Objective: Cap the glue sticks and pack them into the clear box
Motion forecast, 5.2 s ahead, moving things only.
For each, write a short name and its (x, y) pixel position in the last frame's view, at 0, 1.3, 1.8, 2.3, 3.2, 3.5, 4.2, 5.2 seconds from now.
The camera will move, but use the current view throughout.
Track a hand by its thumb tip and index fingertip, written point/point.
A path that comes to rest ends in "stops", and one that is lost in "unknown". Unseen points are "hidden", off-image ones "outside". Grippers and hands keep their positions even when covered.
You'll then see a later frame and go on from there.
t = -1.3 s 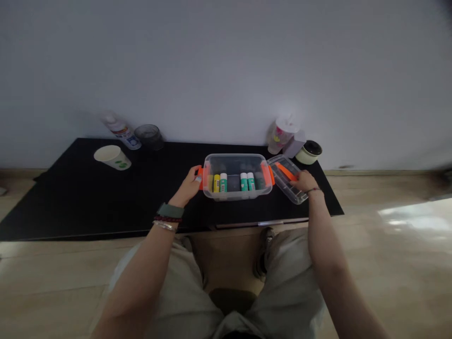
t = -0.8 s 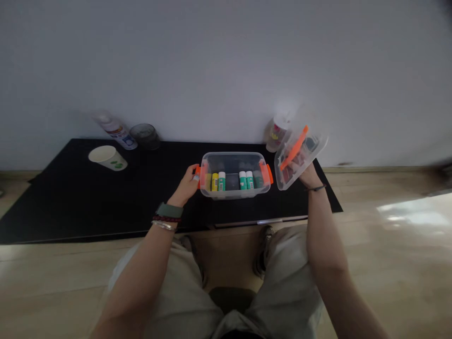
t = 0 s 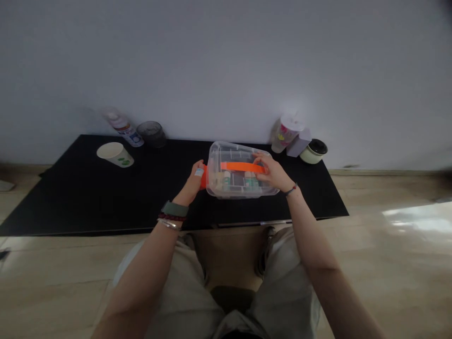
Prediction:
white drawer: (257, 224) (257, 224) (257, 224) (257, 224) (257, 224) (257, 224) (257, 224) (279, 229)
left hand: (203, 163)/(205, 161) (218, 163)/(216, 150) (219, 163)/(215, 151) (205, 162)/(202, 160) (217, 167)/(206, 151) (217, 168)/(208, 151) (216, 162)/(209, 150) (232, 207)/(238, 200)
right hand: (254, 175)/(252, 167) (251, 166)/(252, 152) (250, 166)/(252, 153) (273, 161)/(265, 172) (269, 158)/(266, 157) (269, 159)/(266, 156) (280, 156)/(279, 150) (264, 217)/(261, 220)

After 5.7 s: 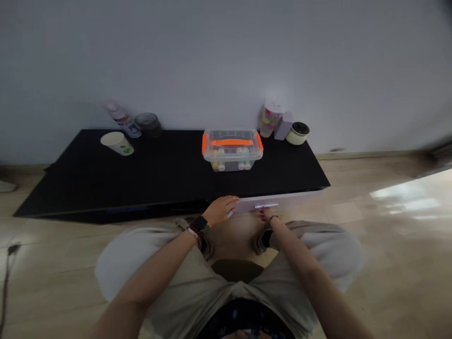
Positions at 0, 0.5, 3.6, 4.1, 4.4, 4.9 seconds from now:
clear plastic box with orange latches: (232, 156) (231, 157) (244, 223) (245, 213) (245, 213) hidden
clear lid with orange handle: (232, 144) (231, 144) (244, 222) (245, 210) (245, 210) hidden
white drawer: (266, 202) (264, 211) (270, 220) (269, 215) (269, 211) (270, 200)
left hand: (234, 210)/(242, 203) (234, 222)/(245, 214) (234, 248)/(246, 236) (235, 232)/(238, 206) (233, 217)/(235, 194) (229, 202)/(235, 188)

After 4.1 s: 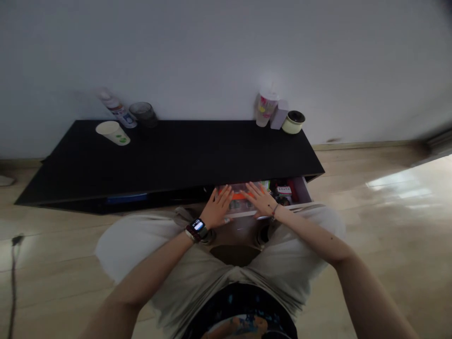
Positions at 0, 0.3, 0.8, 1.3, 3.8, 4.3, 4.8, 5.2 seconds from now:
clear plastic box with orange latches: (241, 201) (241, 201) hidden hidden hidden (242, 197) (244, 211) (261, 203)
clear lid with orange handle: (241, 197) (241, 197) hidden hidden hidden (243, 193) (244, 208) (261, 199)
white drawer: (265, 202) (264, 197) (265, 187) (266, 185) hidden (266, 200) (268, 208) (265, 216)
left hand: (232, 217)/(234, 193) (230, 204)/(232, 182) (226, 190)/(232, 177) (224, 186)/(231, 178) unknown
right hand: (253, 215)/(241, 192) (250, 204)/(241, 182) (247, 188)/(241, 175) (244, 185)/(241, 176) unknown

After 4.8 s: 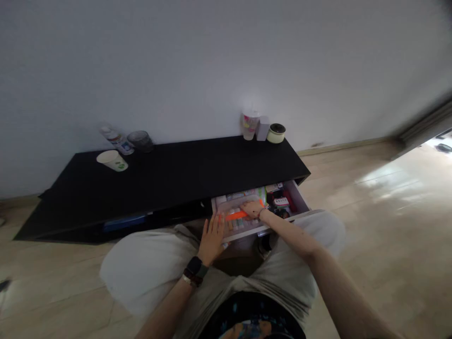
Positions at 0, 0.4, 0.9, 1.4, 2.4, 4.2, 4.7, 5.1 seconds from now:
clear plastic box with orange latches: (241, 218) (255, 208) (247, 168) (222, 168) (221, 168) (189, 156) (184, 151) (184, 151)
clear lid with orange handle: (240, 215) (253, 203) (246, 161) (219, 159) (218, 159) (255, 156) stops
white drawer: (263, 213) (261, 221) (253, 197) (239, 191) (239, 191) (239, 191) hidden hidden
green glue stick: hidden hidden hidden hidden hidden (198, 147) (196, 151) (188, 144)
green glue stick: hidden hidden hidden hidden hidden (197, 154) (186, 156) (186, 156)
green glue stick: hidden hidden hidden hidden hidden (191, 156) (186, 160) (181, 163)
yellow glue stick: hidden hidden hidden hidden hidden (187, 159) (176, 164) (176, 164)
white glue stick cap: hidden hidden hidden hidden hidden (193, 145) (189, 143) (185, 141)
white glue stick cap: hidden hidden hidden hidden hidden (190, 149) (182, 153) (182, 153)
white glue stick cap: hidden hidden hidden hidden hidden (186, 153) (181, 156) (176, 160)
yellow glue stick cap: hidden hidden hidden hidden hidden (183, 156) (172, 161) (172, 161)
left hand: (226, 239)/(224, 215) (226, 236)/(217, 212) (215, 200)/(208, 183) (196, 157)/(197, 161) (193, 158)/(196, 161) (160, 162)/(152, 157) (197, 164)/(200, 155) (192, 163)/(192, 153)
right hand: (245, 217)/(243, 210) (262, 205)/(259, 198) (255, 163)/(252, 158) (224, 161)/(223, 157) (224, 161)/(228, 156) (253, 154)/(258, 152) (193, 146)/(194, 146) (185, 145)/(186, 139)

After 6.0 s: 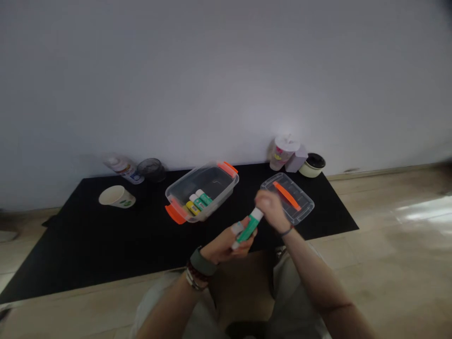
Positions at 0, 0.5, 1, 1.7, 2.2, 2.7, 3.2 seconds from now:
green glue stick: (248, 229) (238, 218) (262, 217) (269, 207) stops
green glue stick: (205, 199) (205, 199) (205, 199) (200, 198) (229, 181) (242, 231) (237, 237)
white glue stick cap: (253, 204) (256, 198) (259, 193) stops
white glue stick cap: (199, 193) (199, 193) (199, 193) (217, 179) (232, 168) (249, 214) hidden
left hand: (247, 225)/(250, 247) (242, 223)/(239, 220) (241, 230)/(241, 217) (217, 218)/(216, 205) (227, 214)/(222, 200) (247, 223)/(249, 234) (242, 224)/(245, 242)
right hand: (259, 197)/(261, 190) (255, 201)/(257, 196) (252, 211)/(257, 207) (198, 194)/(198, 189) (223, 181)/(224, 168) (242, 212)/(244, 214) (242, 214)/(245, 215)

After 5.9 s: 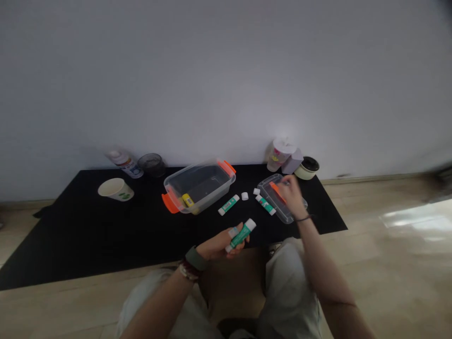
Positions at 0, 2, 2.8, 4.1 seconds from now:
green glue stick: (241, 235) (243, 220) stops
yellow glue stick: (189, 202) (242, 191) hidden (230, 208)
yellow glue stick cap: (185, 197) (245, 180) hidden hidden
left hand: (245, 223)/(245, 241) (231, 214)/(232, 206) unknown
right hand: (270, 189)/(270, 189) (225, 192)/(220, 191) unknown

